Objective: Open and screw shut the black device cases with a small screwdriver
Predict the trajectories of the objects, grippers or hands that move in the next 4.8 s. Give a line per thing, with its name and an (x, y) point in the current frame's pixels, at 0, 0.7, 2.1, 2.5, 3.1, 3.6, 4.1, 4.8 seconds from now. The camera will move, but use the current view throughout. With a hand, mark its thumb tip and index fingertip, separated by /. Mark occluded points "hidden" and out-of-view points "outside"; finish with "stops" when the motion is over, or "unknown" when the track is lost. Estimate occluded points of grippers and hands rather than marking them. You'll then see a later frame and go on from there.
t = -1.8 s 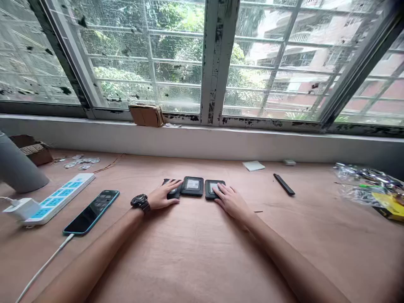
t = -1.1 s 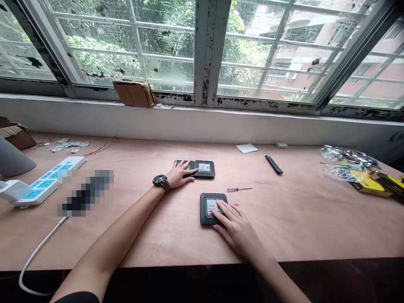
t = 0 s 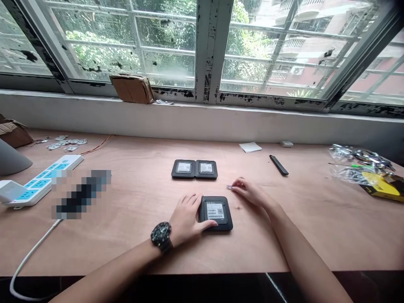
small red-handled screwdriver: (237, 187) (233, 186) (209, 187) (207, 187) (232, 188) (249, 189) stops
left hand: (216, 226)/(208, 195) (213, 211)/(214, 192) (199, 227)/(203, 191) (198, 228)/(204, 189) (204, 233)/(208, 190) (210, 231)/(211, 187) (208, 230)/(209, 187) (209, 232)/(207, 182)
right hand: (234, 187)/(233, 189) (238, 179)/(233, 174) (212, 179)/(210, 182) (213, 179)/(207, 171) (235, 189)/(234, 189) (217, 205)/(222, 196) (208, 203)/(219, 195) (209, 202)/(221, 195)

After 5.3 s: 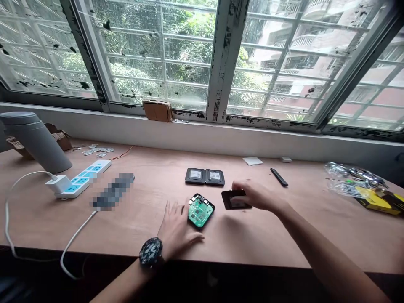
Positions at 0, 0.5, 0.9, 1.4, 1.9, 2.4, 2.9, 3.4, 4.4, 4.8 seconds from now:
black device case with white label: (200, 211) (203, 209) (208, 210) (208, 210) (209, 209) (219, 209) (217, 211) (217, 210) (219, 212) (222, 211)
black case lid with white inner plate: (236, 199) (236, 211) (235, 213) (235, 214) (235, 213) (246, 204) hidden hidden hidden hidden
left hand: (206, 237)/(194, 196) (197, 227)/(196, 192) (198, 231)/(199, 192) (195, 227)/(197, 197) (197, 224)/(200, 194) (202, 209)/(204, 193) (195, 193)/(196, 190) stops
right hand: (230, 199)/(235, 196) (250, 210)/(244, 213) (252, 215)/(245, 208) unknown

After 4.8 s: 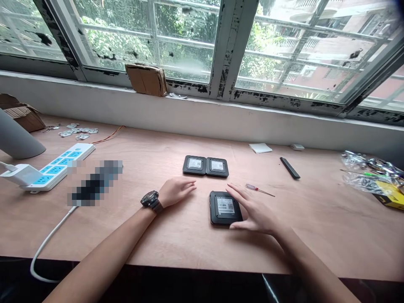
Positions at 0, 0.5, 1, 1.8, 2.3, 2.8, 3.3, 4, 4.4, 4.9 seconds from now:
black device case with white label: (225, 208) (225, 207) (225, 207) (221, 198) (225, 202) (224, 203) (224, 204) (224, 204) (224, 204) (220, 204)
small red-handled screwdriver: (259, 189) (259, 189) (259, 189) (257, 187) (243, 181) (239, 183) (232, 183) (218, 182) (245, 174) (252, 180)
left hand: (195, 186)/(197, 182) (216, 226)/(229, 221) (218, 226)/(229, 220) (212, 220)/(215, 190) (212, 218)/(215, 195) (212, 218)/(216, 196) (203, 213)/(205, 186) (197, 210)/(198, 182) (197, 191)/(207, 183) (228, 227)/(233, 203)
right hand: (232, 228)/(227, 188) (233, 232)/(229, 199) (232, 231)/(227, 201) (249, 187)/(247, 180) (251, 172)/(248, 168) (237, 181)/(241, 180) (240, 174)/(235, 178) (221, 177)/(216, 178) (249, 164)/(254, 168) (238, 185)/(242, 185)

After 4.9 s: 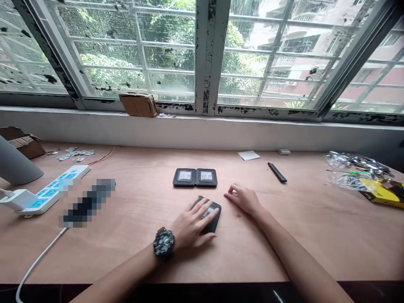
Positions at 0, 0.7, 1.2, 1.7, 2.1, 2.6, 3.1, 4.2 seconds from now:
black device case with white label: (207, 215) (158, 192) (172, 177) (189, 177) stops
black device case with white label: (206, 177) (204, 177) (213, 206) (216, 221) (215, 221) (210, 215) (212, 215) (213, 219)
black device case with white label: (185, 177) (185, 177) (185, 177) (207, 178) stops
small red-handled screwdriver: (229, 188) (239, 196) (239, 196) (239, 196) (236, 195) (244, 191) (219, 196) (205, 197)
left hand: (214, 238)/(218, 212) (169, 200)/(168, 181) (181, 189)/(183, 172) (201, 189)/(201, 171) (211, 239)/(207, 204) (194, 228)/(200, 195) (200, 239)/(207, 199) (189, 236)/(195, 199)
right hand: (227, 195)/(230, 194) (202, 194)/(204, 166) (214, 228)/(207, 192) (229, 200)/(225, 187) (234, 196)/(232, 197) (249, 181)/(242, 178) (227, 187)/(221, 186) (218, 186)/(213, 190)

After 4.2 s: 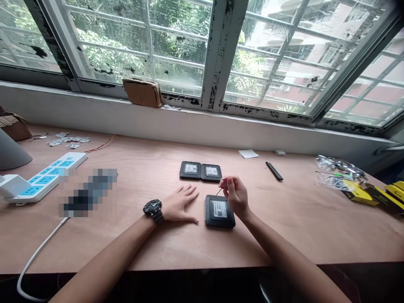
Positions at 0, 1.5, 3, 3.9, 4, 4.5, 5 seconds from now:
black device case with white label: (220, 211) (220, 211) (219, 210) (195, 215) (198, 211) (205, 207) (205, 207)
small red-handled screwdriver: (221, 189) (249, 192) stops
left hand: (197, 226)/(201, 192) (215, 234)/(216, 193) (214, 234)/(214, 190) (188, 232)/(187, 193) (193, 234)/(194, 190) (196, 229)/(194, 190) (192, 226)/(193, 195)
right hand: (230, 180)/(224, 183) (234, 199)/(231, 193) (215, 206)/(225, 198) (249, 208)/(246, 210) (252, 209)/(247, 212) (253, 211)/(244, 204) (250, 228)/(248, 199)

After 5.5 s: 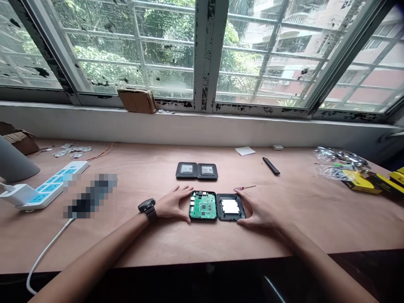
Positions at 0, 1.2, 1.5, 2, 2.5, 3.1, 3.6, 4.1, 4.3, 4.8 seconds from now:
black device case with white label: (203, 205) (213, 210) (212, 211) (215, 209) (217, 208) (214, 206) stops
small red-handled screwdriver: (244, 188) (244, 188) (244, 188) (244, 188) (244, 188) (245, 187) (236, 185) (222, 187) (222, 186) (225, 183)
left hand: (192, 224)/(197, 188) (187, 195)/(189, 188) (188, 195)/(189, 189) (189, 195)/(191, 190) (203, 223)/(216, 220) (198, 216)/(207, 210) (203, 222)/(205, 193) (203, 223)/(206, 193) (203, 224)/(206, 194) (202, 221)/(205, 211)
right hand: (242, 221)/(236, 189) (203, 225)/(198, 195) (203, 227)/(199, 196) (220, 229)/(217, 192) unknown

